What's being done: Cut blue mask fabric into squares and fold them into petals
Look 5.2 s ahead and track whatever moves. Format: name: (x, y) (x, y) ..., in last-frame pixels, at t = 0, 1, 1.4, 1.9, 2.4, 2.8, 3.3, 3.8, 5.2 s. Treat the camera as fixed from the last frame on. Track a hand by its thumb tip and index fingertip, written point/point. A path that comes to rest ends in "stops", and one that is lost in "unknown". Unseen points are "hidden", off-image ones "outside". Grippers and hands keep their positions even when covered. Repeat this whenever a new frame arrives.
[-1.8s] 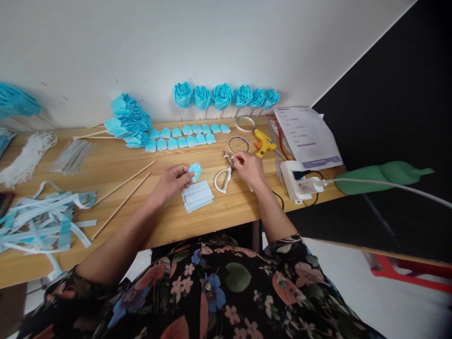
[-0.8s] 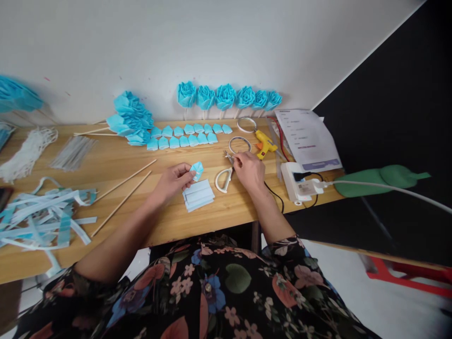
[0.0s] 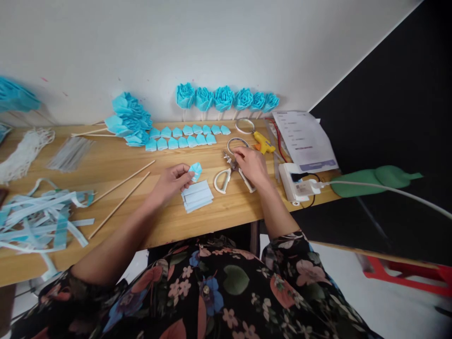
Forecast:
right hand: (236, 154)/(230, 153) (226, 155)/(228, 155) (231, 151)/(229, 153) (228, 155)/(226, 156) (233, 150)/(230, 151) (210, 165)/(205, 164) (210, 169)/(203, 167) (207, 173)/(199, 171) (205, 166)/(197, 157)

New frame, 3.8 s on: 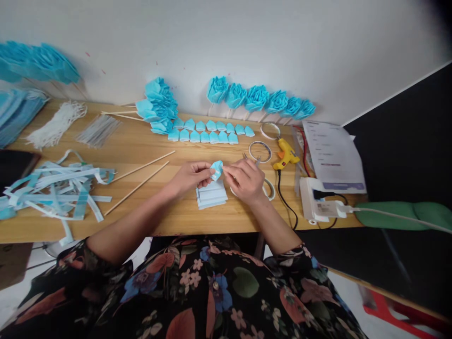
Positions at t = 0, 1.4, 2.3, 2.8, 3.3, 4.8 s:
folded blue fabric petal: (217, 169) (218, 171) (221, 173) (223, 179) (221, 168) (219, 167)
right hand: (227, 173)/(219, 169) (227, 166)/(219, 155) (222, 171)/(218, 157) (223, 167)/(219, 157) (217, 176)/(216, 154) (220, 174)/(218, 154)

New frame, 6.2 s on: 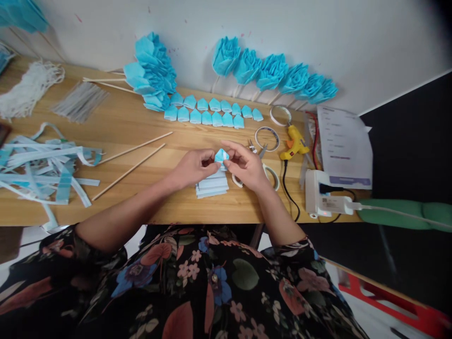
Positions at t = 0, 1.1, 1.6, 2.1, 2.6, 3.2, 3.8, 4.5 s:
folded blue fabric petal: (221, 156) (218, 163) (222, 166) (254, 127) (258, 113) (249, 125) (249, 125) (249, 120)
left hand: (220, 166)/(215, 169) (217, 163)/(215, 166) (224, 157)/(220, 156) (221, 153)/(218, 149) (221, 154)/(219, 153) (222, 156)/(220, 158) (224, 159)/(221, 163) (224, 160)/(221, 163)
right hand: (224, 162)/(220, 143) (219, 165)/(215, 143) (229, 159)/(223, 145) (264, 124)/(259, 121) (258, 117)/(254, 110) (251, 132)/(251, 126) (253, 130)/(251, 132) (277, 123)/(271, 119)

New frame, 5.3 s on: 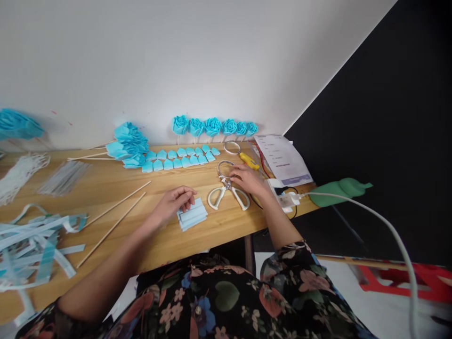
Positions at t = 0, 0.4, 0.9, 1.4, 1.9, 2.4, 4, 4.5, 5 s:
right hand: (231, 178)/(228, 178) (237, 168)/(234, 165) (242, 160)/(245, 158) (247, 156)/(251, 152) (220, 155)/(216, 152) (218, 151)/(215, 150) (226, 182)/(222, 180) (198, 202)/(195, 198) (199, 201)/(200, 204)

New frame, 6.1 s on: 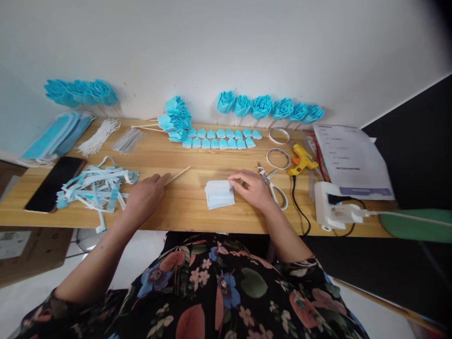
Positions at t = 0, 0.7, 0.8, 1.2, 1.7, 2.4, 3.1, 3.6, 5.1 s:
pale blue mask fabric square: (219, 192) (219, 193) (219, 191) (219, 180) (223, 155) (223, 162) (226, 165) (231, 158) (224, 159)
wooden skewer: (161, 186) (160, 193) (159, 193) (139, 191) stops
left hand: (162, 187)/(168, 178) (164, 195)/(165, 185) (162, 194)/(165, 185) (191, 185)/(190, 170) (225, 155)/(222, 164) (227, 163)/(225, 172) (225, 169)/(228, 162) (232, 166)/(228, 171) (224, 164)/(225, 168)
right hand: (232, 181)/(228, 183) (232, 182)/(228, 184) (233, 181)/(229, 182) (232, 174)/(227, 173) (245, 159)/(239, 148) (236, 167)/(234, 167) (232, 169)/(234, 148) (233, 168)/(236, 149) (231, 169)/(228, 169)

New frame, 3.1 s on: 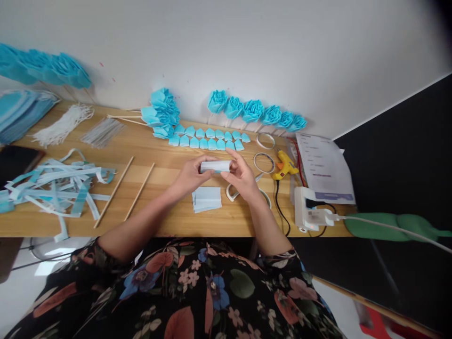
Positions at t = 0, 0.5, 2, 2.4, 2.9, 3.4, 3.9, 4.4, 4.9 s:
pale blue mask fabric square: (215, 167) (221, 160) (214, 160) (215, 161) (220, 162) (223, 164) (222, 176) (219, 176) (224, 175)
left hand: (214, 171)/(217, 164) (221, 168)/(217, 173) (213, 166)/(214, 170) (216, 169)/(219, 165) (220, 171)/(216, 174) (218, 168)/(214, 176) (220, 175)/(216, 184) (221, 170)/(215, 179) (220, 173)/(214, 184)
right hand: (221, 171)/(224, 150) (222, 171)/(226, 150) (220, 172)/(217, 172) (220, 170)/(221, 169) (223, 168)/(226, 151) (219, 171)/(221, 156) (222, 169)/(222, 168) (223, 172)/(219, 171) (221, 172)/(220, 165)

